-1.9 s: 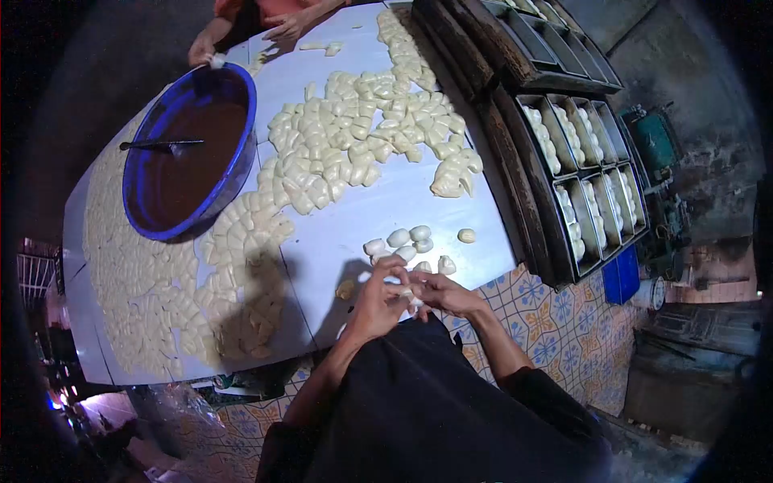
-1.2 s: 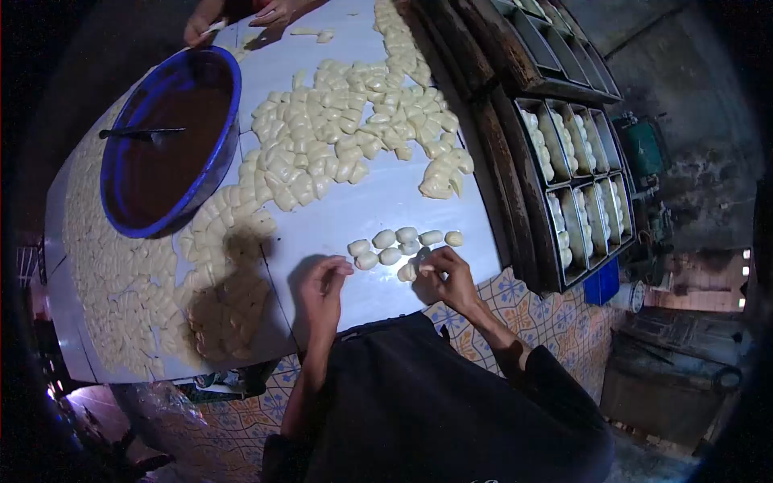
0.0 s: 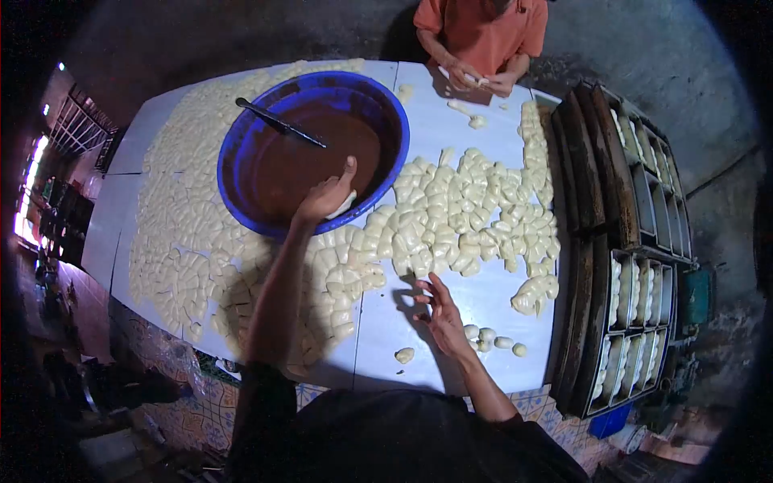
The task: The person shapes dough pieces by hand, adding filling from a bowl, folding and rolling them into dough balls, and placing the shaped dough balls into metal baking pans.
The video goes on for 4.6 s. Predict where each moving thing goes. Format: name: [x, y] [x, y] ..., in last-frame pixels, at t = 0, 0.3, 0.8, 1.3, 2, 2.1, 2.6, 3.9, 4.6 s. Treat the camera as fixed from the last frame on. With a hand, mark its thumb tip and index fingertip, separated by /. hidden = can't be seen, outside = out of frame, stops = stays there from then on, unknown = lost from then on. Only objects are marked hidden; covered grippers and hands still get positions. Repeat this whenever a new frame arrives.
bunch of shaped dough balls: [486, 338] [486, 338] [486, 338] [486, 338] [486, 344] [486, 343] [471, 342] [693, 315] [673, 293]
filled dough piece: [343, 204] [409, 293] [454, 360] [488, 382] hidden hidden hidden hidden hidden
left hand: [355, 164]/[345, 190] [361, 263]/[405, 270] [447, 350]/[446, 348] [486, 392]/[489, 370] [465, 356]/[475, 326] [467, 350]/[476, 326] [453, 351]/[454, 313] [612, 353]/[608, 326] [609, 347]/[606, 327]
right hand: [434, 303]/[431, 271] [427, 295]/[415, 288] [447, 356]/[448, 345] [486, 378]/[483, 362] [507, 355]/[511, 330] [505, 353]/[504, 329] [483, 360]/[476, 335] [694, 321]/[696, 306] [667, 309]/[670, 298]

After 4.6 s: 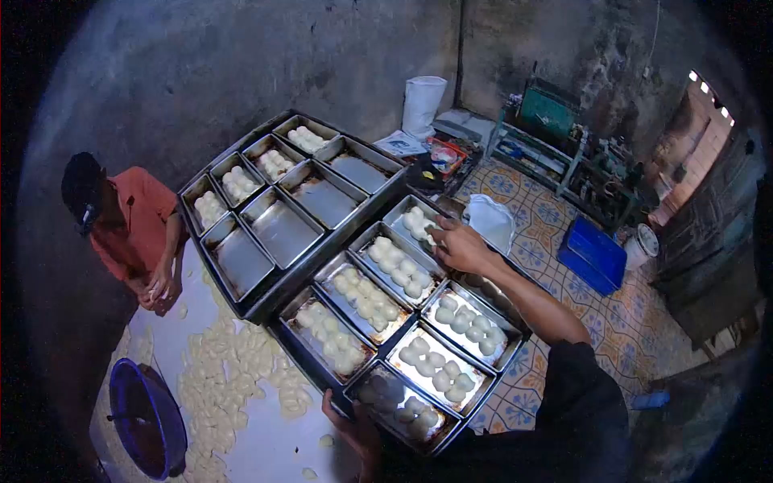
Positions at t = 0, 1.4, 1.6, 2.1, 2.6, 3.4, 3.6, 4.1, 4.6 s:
half-filled metal baking pan tray: [287, 199] [402, 335] [386, 347] [372, 341] stops
filled dough piece: hidden hidden hidden hidden outside outside outside [170, 442] [207, 472]
left hand: [355, 399]/[331, 388] [352, 398]/[329, 377] [341, 407]/[310, 387] outside outside/[218, 472] outside outside [140, 421]/[153, 418] [186, 476]/[198, 465]
right hand: [438, 244]/[430, 230] [522, 355]/[522, 342] [528, 411]/[533, 373] [261, 448]/[259, 438] outside/[234, 482] outside outside [200, 473]/[200, 447] [212, 473]/[212, 468]

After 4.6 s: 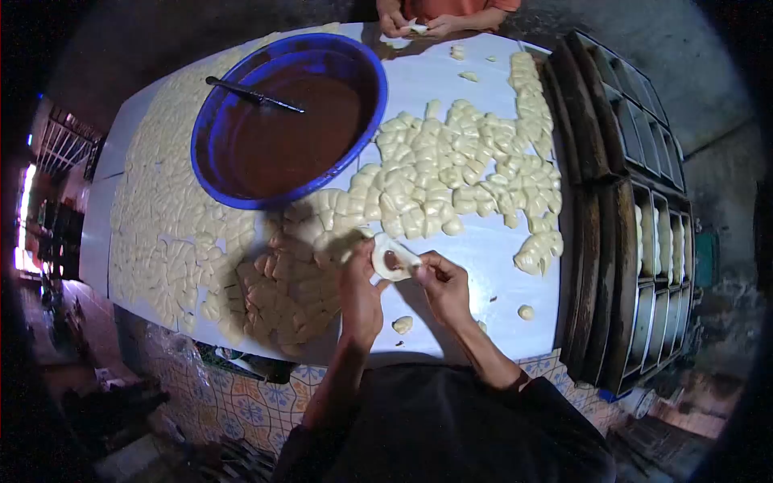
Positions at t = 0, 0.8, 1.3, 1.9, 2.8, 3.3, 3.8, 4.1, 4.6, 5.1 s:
filled dough piece: [393, 257] [432, 310] [429, 319] [434, 288] stops
filled dough piece: hidden hidden hidden [454, 225] [448, 311] [432, 293] [332, 151] [403, 256] [438, 330] [443, 300]
left hand: [356, 244]/[384, 236] [439, 336]/[441, 323] [440, 337]/[439, 328] [432, 263]/[441, 225] [442, 313]/[442, 290] [332, 301]/[427, 277] [323, 116]/[333, 151] [360, 242]/[387, 231] [435, 316]/[436, 316] [428, 319]/[416, 293]
right hand: [411, 266]/[407, 257] [455, 343]/[452, 330] [449, 332]/[446, 322] [457, 237]/[472, 215] [448, 315]/[446, 299] [441, 333]/[422, 244] [425, 251]/[436, 207] [426, 255]/[414, 254] [438, 335]/[437, 323] [444, 310]/[435, 282]

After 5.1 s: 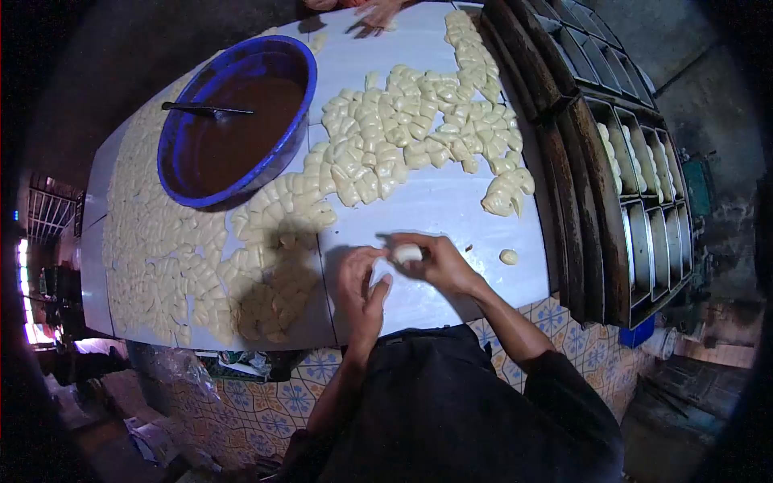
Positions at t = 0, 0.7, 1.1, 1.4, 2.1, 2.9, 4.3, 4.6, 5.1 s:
filled dough piece: hidden [401, 177] [438, 228] [407, 271] [398, 264] hidden [428, 243] stops
left hand: [388, 271]/[368, 245] [385, 197]/[377, 159] [428, 222]/[435, 201] [392, 258]/[390, 220] [388, 268]/[389, 263] [274, 106]/[278, 135] [380, 251]/[375, 226] [400, 213]/[386, 179] [398, 204]/[391, 188]
right hand: [408, 262]/[393, 235] [401, 180]/[405, 176] [457, 242]/[459, 199] [413, 272]/[404, 255] [397, 241]/[382, 230] [369, 202]/[366, 170] [441, 251]/[434, 204] [396, 176]/[391, 160] [516, 154]/[527, 145]

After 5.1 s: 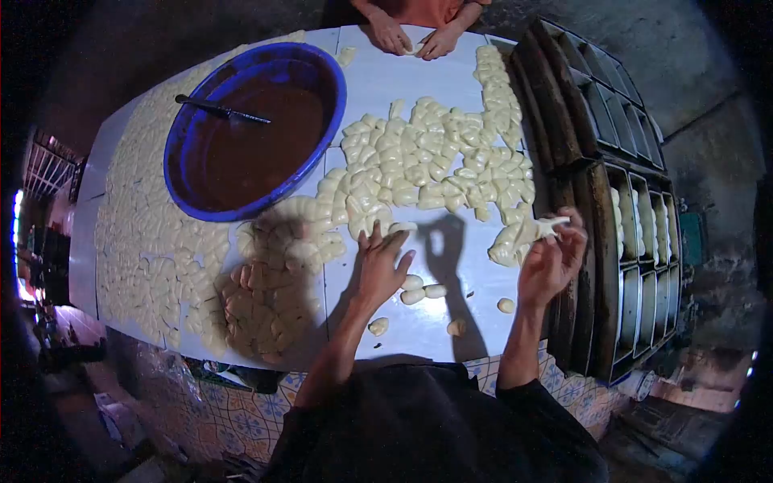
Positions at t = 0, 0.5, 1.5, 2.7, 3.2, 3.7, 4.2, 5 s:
filled dough piece: [401, 228] [416, 328] [287, 174] [427, 317] [433, 293] hidden hidden hidden
filled dough piece: hidden hidden hidden hidden hidden [404, 260] [421, 301] [297, 156]
left hand: [412, 250]/[406, 232] [393, 300]/[403, 266] [293, 125]/[294, 151] [431, 328]/[422, 310] [408, 294]/[411, 260] [378, 257]/[374, 214] [413, 303]/[417, 295] [294, 137]/[296, 156]
right hand: [541, 232]/[553, 226] [419, 322]/[412, 307] [398, 266]/[401, 212] [433, 318]/[444, 283] [440, 293]/[428, 271] [395, 267]/[400, 252] [422, 306]/[404, 279] [384, 259]/[378, 220]

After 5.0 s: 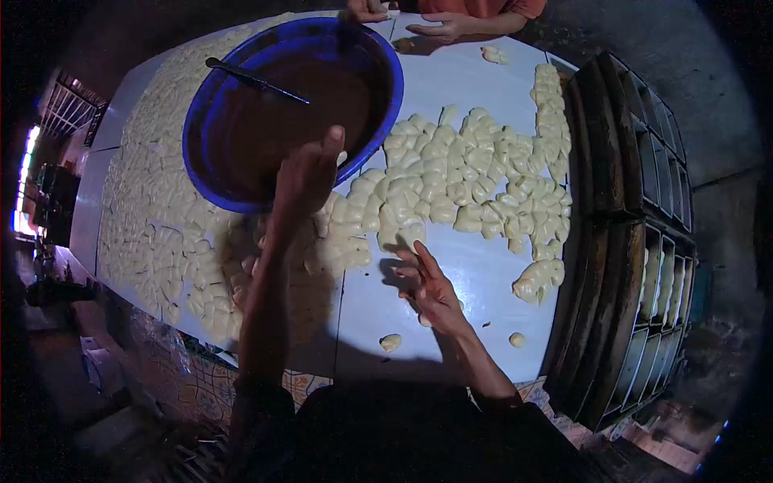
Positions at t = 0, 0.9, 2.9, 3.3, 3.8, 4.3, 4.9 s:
filled dough piece: [341, 158] [431, 334] [476, 315] stops
pale dough piece: hidden hidden [354, 338] [447, 374] [422, 358] [409, 351] [418, 366]
left hand: [342, 139]/[337, 155] [439, 342]/[435, 340] [376, 332]/[362, 317] [435, 379]/[438, 361] [429, 362]/[435, 348] [394, 341]/[412, 313] [395, 344]/[402, 336]
right hand: [418, 289]/[415, 241] [444, 350]/[441, 337] [372, 276]/[380, 272] [448, 384]/[445, 377] [491, 332]/[503, 307] [496, 349]/[516, 325] [399, 374]/[388, 345]

